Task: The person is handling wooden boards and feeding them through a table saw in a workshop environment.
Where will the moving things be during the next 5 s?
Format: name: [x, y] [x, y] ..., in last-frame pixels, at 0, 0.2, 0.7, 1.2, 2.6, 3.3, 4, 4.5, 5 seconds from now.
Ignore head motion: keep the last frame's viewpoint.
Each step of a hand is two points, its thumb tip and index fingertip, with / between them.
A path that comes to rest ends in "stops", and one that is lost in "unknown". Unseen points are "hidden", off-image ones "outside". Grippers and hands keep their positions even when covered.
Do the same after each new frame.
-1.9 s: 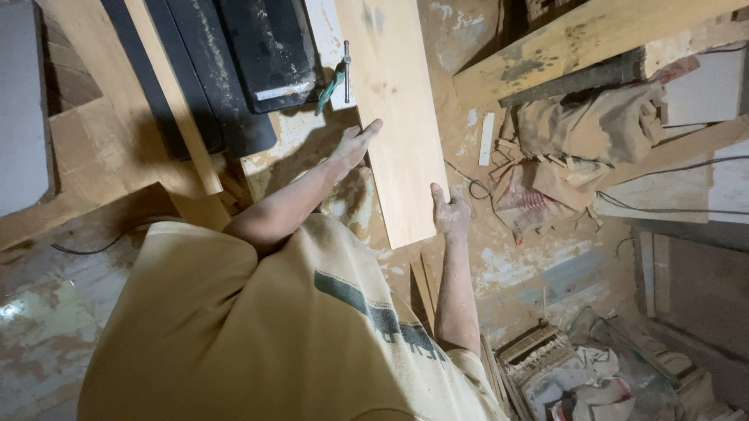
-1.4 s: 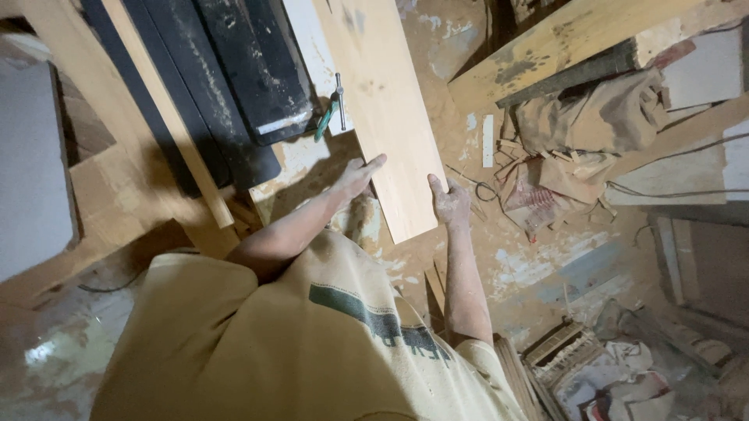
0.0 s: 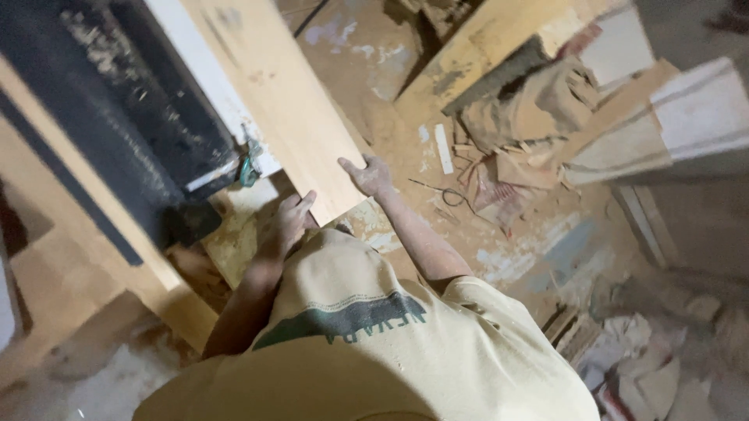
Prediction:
wide pale wooden board: [279, 105] [291, 118] [298, 120] [296, 120] [281, 96] [267, 80] [255, 59] [253, 45] [248, 36]
left hand: [312, 188]/[311, 196] [309, 181]/[309, 187] [300, 178]/[296, 186] [291, 164]/[291, 176] [195, 147]/[169, 144] [194, 148]/[165, 142] stops
right hand: [337, 159]/[350, 163] [331, 153]/[345, 156] [329, 146]/[346, 155] [326, 133]/[348, 142] [295, 90]/[320, 101] [276, 63]/[305, 77] [258, 34]/[287, 48] [250, 16]/[281, 32] [246, 7]/[276, 22]

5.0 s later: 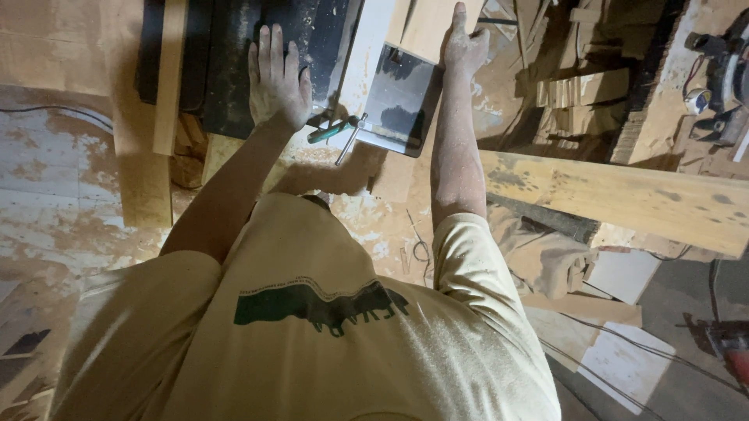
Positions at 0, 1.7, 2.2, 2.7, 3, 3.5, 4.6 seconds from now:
wide pale wooden board: [438, 26] [480, 47] [458, 81] [456, 99] [451, 104] [448, 108] [389, 242]
narrow wooden strip: [399, 21] hidden hidden outside outside outside [189, 83]
left hand: [308, 71]/[294, 41] outside unknown
right hand: [463, 8]/[469, 39] [485, 98]/[504, 124] [450, 178]/[460, 190] [427, 217]/[435, 226] [421, 221]/[427, 231] [419, 220]/[428, 232] [356, 330]/[366, 339]

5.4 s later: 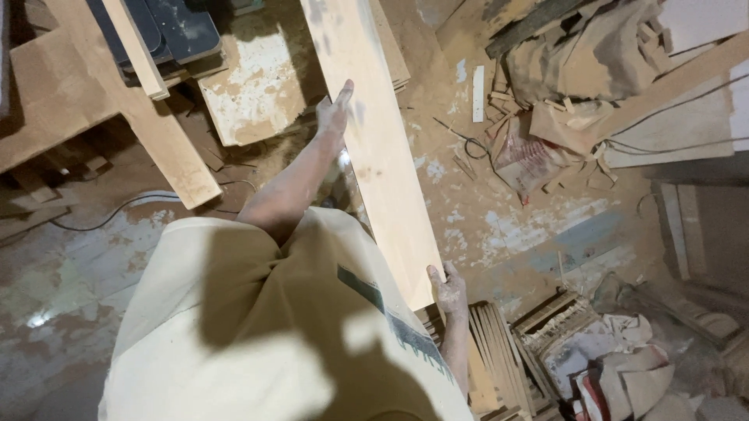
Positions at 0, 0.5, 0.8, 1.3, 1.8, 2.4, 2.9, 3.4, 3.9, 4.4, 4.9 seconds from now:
wide pale wooden board: [372, 146] [372, 131] [369, 120] [363, 100] [358, 86] [355, 77] [353, 70] [348, 55] [343, 43] [340, 27] [337, 20]
left hand: [351, 82]/[346, 93] [351, 61]/[344, 69] [345, 47]/[338, 56] [328, 17]/[326, 33] outside/[309, 23] outside/[304, 6] outside outside/[295, 17] outside/[308, 9] outside [322, 27]/[317, 50]
right hand: [428, 264]/[430, 266] [424, 246]/[431, 236] [419, 234]/[425, 231] [415, 212]/[418, 211] [410, 194]/[412, 198] [404, 179]/[413, 183] [400, 163]/[405, 174] [393, 143]/[398, 149] [387, 125]/[393, 134] [381, 108]/[392, 111] [374, 93]/[386, 105]

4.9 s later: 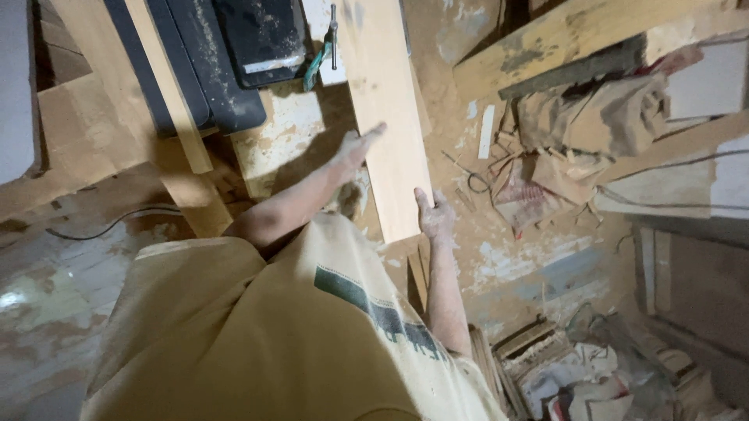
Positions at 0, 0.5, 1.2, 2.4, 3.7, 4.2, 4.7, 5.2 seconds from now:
wide pale wooden board: [386, 117] [383, 119] [379, 93] [375, 31] [372, 20] [369, 11] [368, 8] [365, 4]
left hand: [373, 127]/[362, 138] [374, 133]/[365, 148] [373, 110]/[369, 123] [373, 67]/[368, 86] [364, 73]/[359, 93] [369, 72]/[361, 91] [361, 71]/[365, 83] [355, 102]/[353, 108]
right hand: [415, 189]/[422, 193] [410, 170]/[416, 174] [408, 147]/[415, 148] [397, 116]/[415, 96] [390, 74]/[412, 45] [386, 48]/[404, 22] [389, 25]/[402, 3] [385, 5]/outside

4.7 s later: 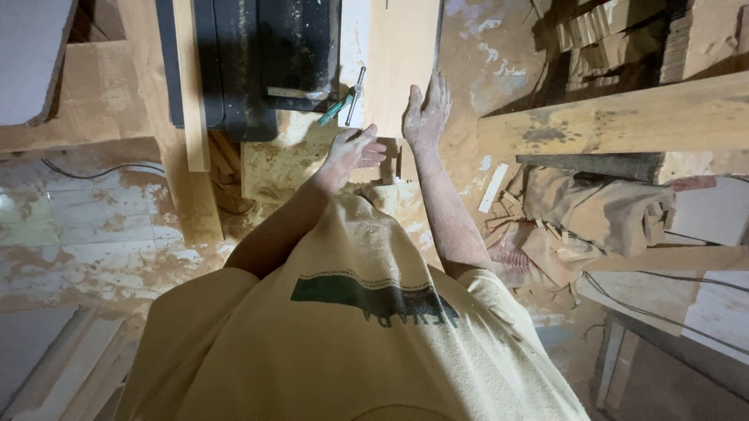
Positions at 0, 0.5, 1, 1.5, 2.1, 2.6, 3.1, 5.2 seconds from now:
wide pale wooden board: [400, 68] [401, 61] [398, 49] [399, 35] [397, 20] [399, 2] outside outside
left hand: [375, 127]/[377, 135] [362, 151]/[359, 155] [300, 46]/[282, 23] [306, 43]/[284, 17] [304, 42]/[282, 17] stops
right hand: [417, 88]/[436, 70] [419, 69]/[435, 50] [418, 44]/[437, 29] [419, 21]/[438, 6] outside outside outside [477, 75]/[484, 56]

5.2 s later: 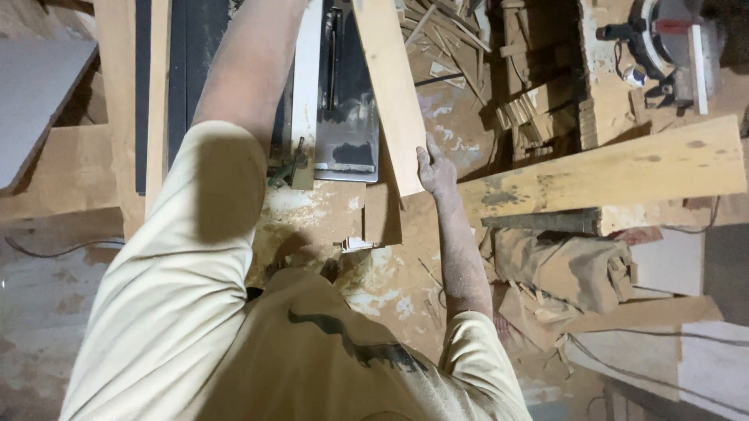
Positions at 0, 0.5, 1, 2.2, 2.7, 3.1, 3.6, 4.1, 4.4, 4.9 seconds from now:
wide pale wooden board: [390, 91] [383, 133] [380, 148] [369, 200] [370, 209] [373, 201] stops
narrow wooden strip: [157, 103] [157, 103] [157, 103] [157, 103] [157, 103] [157, 103] [77, 159] [134, 139] [138, 137] [157, 151]
narrow wooden strip: [161, 103] [161, 103] [161, 103] [161, 103] [161, 103] [161, 103] [95, 158] [145, 138] [148, 137] [167, 150]
narrow wooden strip: hidden hidden [165, 108] [186, 118] [202, 127] [214, 132] [204, 146] [204, 146] [204, 146] [205, 131]
right hand: [420, 150]/[425, 135] [405, 207]/[412, 189] [396, 242]/[407, 228] [376, 284]/[388, 269] [377, 290]/[388, 276] [379, 289]/[391, 277] [375, 290]/[389, 278] [377, 289]/[391, 279] stops

